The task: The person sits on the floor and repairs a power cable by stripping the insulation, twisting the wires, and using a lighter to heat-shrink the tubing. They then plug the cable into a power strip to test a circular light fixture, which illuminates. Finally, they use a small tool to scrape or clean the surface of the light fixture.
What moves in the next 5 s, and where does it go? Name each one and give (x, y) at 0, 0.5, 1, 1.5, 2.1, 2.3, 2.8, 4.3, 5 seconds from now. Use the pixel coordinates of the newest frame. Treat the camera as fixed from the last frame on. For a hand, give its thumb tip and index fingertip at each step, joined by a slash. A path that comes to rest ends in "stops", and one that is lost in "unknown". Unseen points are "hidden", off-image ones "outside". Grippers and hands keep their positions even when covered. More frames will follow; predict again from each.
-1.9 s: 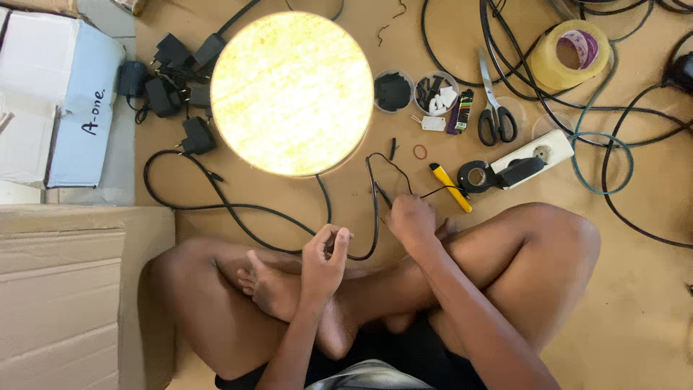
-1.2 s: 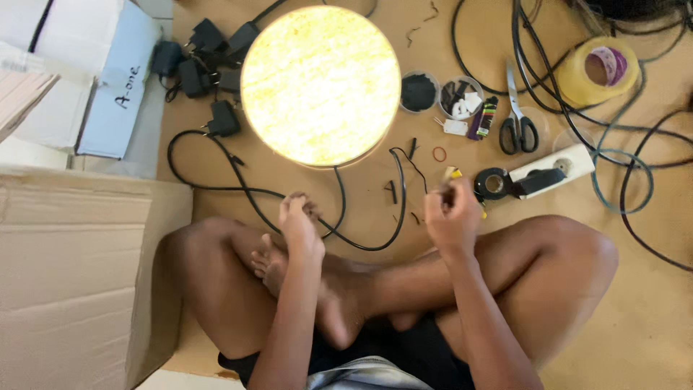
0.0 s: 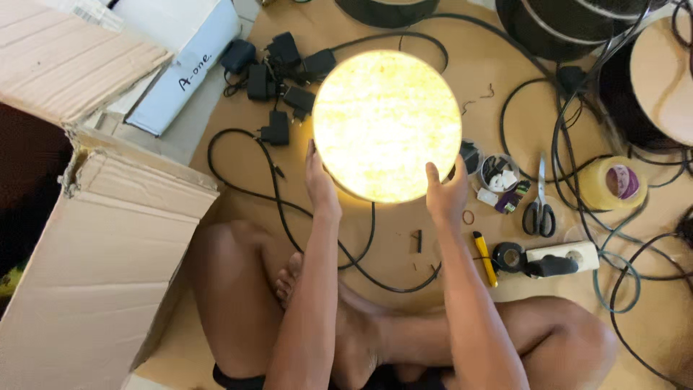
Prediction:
round light fixture with black rim: (387, 127) (369, 150) (370, 169) (394, 173) (420, 175) (421, 175) (426, 177) (408, 181) (403, 177)
small dark cutter blade: hidden hidden hidden (430, 201) (461, 225) (465, 223) (514, 172) (461, 233) (457, 223)
left hand: (315, 154)/(309, 140) (333, 212)/(301, 181) (374, 243)/(339, 204) (404, 243)/(372, 203) (432, 243)/(389, 198) (434, 241)/(397, 195) (442, 240)/(410, 194) (445, 252)/(379, 195) (416, 253)/(351, 179)
right hand: (428, 164)/(456, 158) (426, 196)/(429, 184) (413, 208)/(403, 196) (421, 223)/(412, 201) (432, 271)/(436, 225) (440, 262)/(443, 226) (471, 204)/(482, 164) (431, 259)/(436, 235) (428, 262)/(438, 224)

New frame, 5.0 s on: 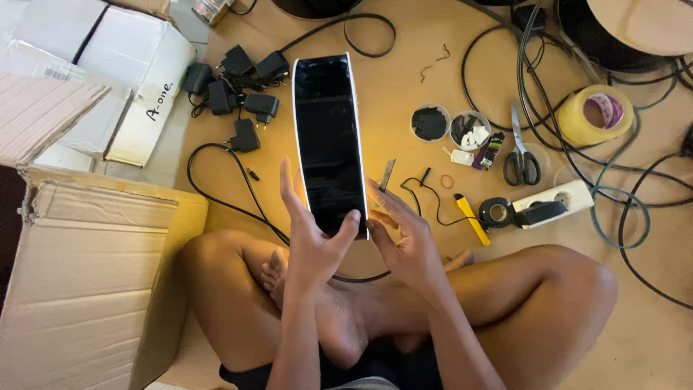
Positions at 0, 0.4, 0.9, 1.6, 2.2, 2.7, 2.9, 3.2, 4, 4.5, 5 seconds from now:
small dark cutter blade: (387, 178) (386, 178) (385, 163) (378, 151) (386, 161) (370, 183) (372, 180) (384, 176) (352, 157) (358, 153) (358, 156)
left hand: (352, 214)/(277, 158) (360, 212)/(287, 152) (349, 210)/(277, 130) (347, 198)/(360, 178) (358, 201)/(327, 164) (364, 210)/(329, 160) (362, 209)/(329, 161) (366, 211)/(331, 161) (331, 162)/(331, 147) (372, 208)/(346, 146) (363, 195)/(349, 151)
right hand: (369, 221)/(368, 183) (368, 224)/(367, 184) (381, 192)/(368, 176) (399, 163)/(384, 142) (393, 179)/(385, 175) (359, 192)/(362, 201) (362, 192)/(364, 203) (378, 193)/(373, 199) (369, 161)/(369, 156) stops

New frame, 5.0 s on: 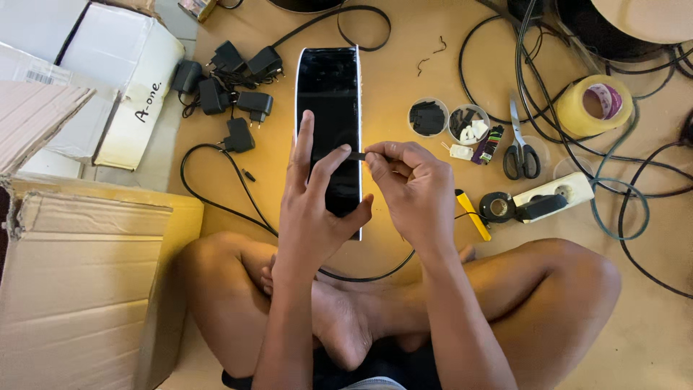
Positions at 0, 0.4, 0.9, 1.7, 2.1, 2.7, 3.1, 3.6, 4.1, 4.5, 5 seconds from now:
small dark cutter blade: (360, 156) (358, 161) (355, 154) (351, 168) (359, 168) (351, 174) (351, 174) (354, 170) (354, 181) stops
left hand: (366, 196)/(351, 151) (366, 190)/(347, 156) (368, 195)/(340, 150) (367, 192)/(338, 171) (380, 197)/(343, 161) (368, 207)/(334, 173) (371, 203)/(335, 169) (370, 202)/(337, 164) (370, 200)/(338, 181) (372, 215)/(342, 174) (365, 210)/(338, 179)
right hand: (371, 157)/(367, 154) (371, 163)/(366, 162) (371, 156)/(368, 154) (371, 169)/(365, 165) (375, 168)/(374, 162) (369, 174)/(368, 171) (367, 176)/(367, 171) (373, 169)/(366, 164) (372, 186)/(367, 180) stops

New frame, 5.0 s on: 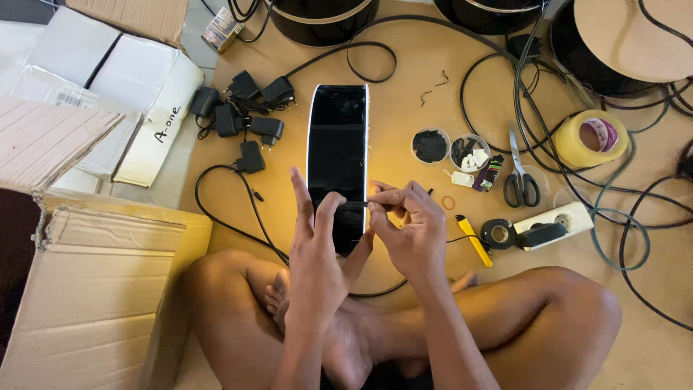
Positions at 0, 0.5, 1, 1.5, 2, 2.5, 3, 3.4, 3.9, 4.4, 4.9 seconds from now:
small dark cutter blade: (360, 205) (361, 212) (361, 192) (363, 202) (412, 187) (402, 215) (392, 244) (388, 197) (362, 207) (363, 217) (363, 224)
left hand: (368, 233)/(343, 203) (369, 229)/(346, 206) (371, 229)/(344, 189) (369, 226)/(346, 194) (370, 223)/(375, 203) (330, 254)/(297, 179) (367, 223)/(306, 173) (372, 243)/(304, 180) (366, 244)/(305, 164) (373, 241)/(307, 155) (369, 246)/(307, 159)
right hand: (374, 206)/(368, 201) (374, 212)/(373, 208) (378, 198)/(377, 192) (378, 205)/(377, 200) (424, 199)/(419, 190) (370, 231)/(372, 238) (404, 250)/(401, 255) (401, 201)/(394, 200) (374, 210)/(374, 208) (372, 218)/(371, 215) (371, 225)/(369, 223)

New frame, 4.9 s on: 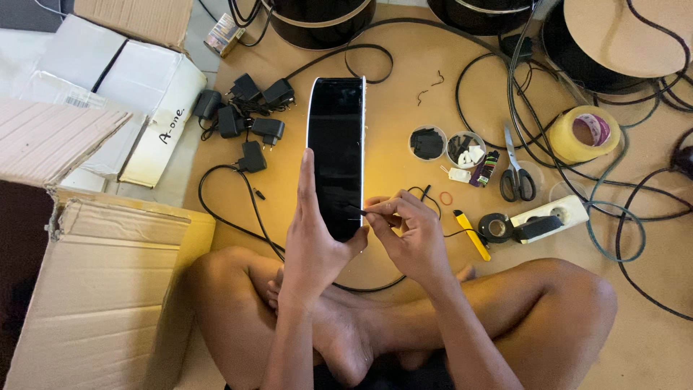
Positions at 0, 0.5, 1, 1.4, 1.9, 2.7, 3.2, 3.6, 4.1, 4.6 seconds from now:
small dark cutter blade: (360, 212) (360, 215) (360, 209) (356, 212) (359, 218) (357, 209) (357, 212) (357, 213) (356, 219) (383, 225)
left hand: (366, 233)/(304, 149) (365, 233)/(304, 148) (365, 235)/(308, 148) (361, 232)/(306, 148) (361, 233)/(306, 145) (364, 236)/(309, 142) (365, 238)/(310, 141) (366, 238)/(308, 140) (373, 246)/(305, 141) (379, 222)/(307, 147)
right hand: (368, 213)/(366, 211) (369, 216)/(369, 212) (368, 212)/(365, 207) (365, 214)/(362, 210) (368, 221)/(366, 218) (368, 210)/(364, 203) (369, 212)/(365, 209) (369, 211)/(364, 210) (367, 218)/(363, 212) (391, 233)/(389, 232)

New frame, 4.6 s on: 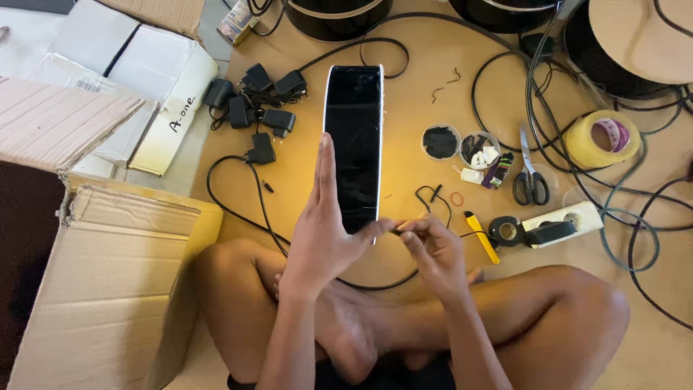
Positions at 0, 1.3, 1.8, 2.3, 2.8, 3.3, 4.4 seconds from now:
round light fixture with black rim: (353, 153) (359, 185) (357, 179) stops
small dark cutter blade: (396, 225) (404, 167) (400, 198) (411, 202) (384, 198) (382, 190) (382, 205)
left hand: (395, 222)/(325, 142) (387, 266)/(348, 250) (385, 266)/(359, 234) (381, 254)/(390, 228) (388, 259)/(379, 237) (385, 257)/(367, 247) (383, 256)/(360, 245)
right hand: (404, 233)/(402, 232) (386, 186)/(398, 154) (387, 226)/(396, 185) (414, 216)/(414, 209) (397, 207)/(390, 202) (394, 200)/(387, 188) (396, 213)/(388, 204)

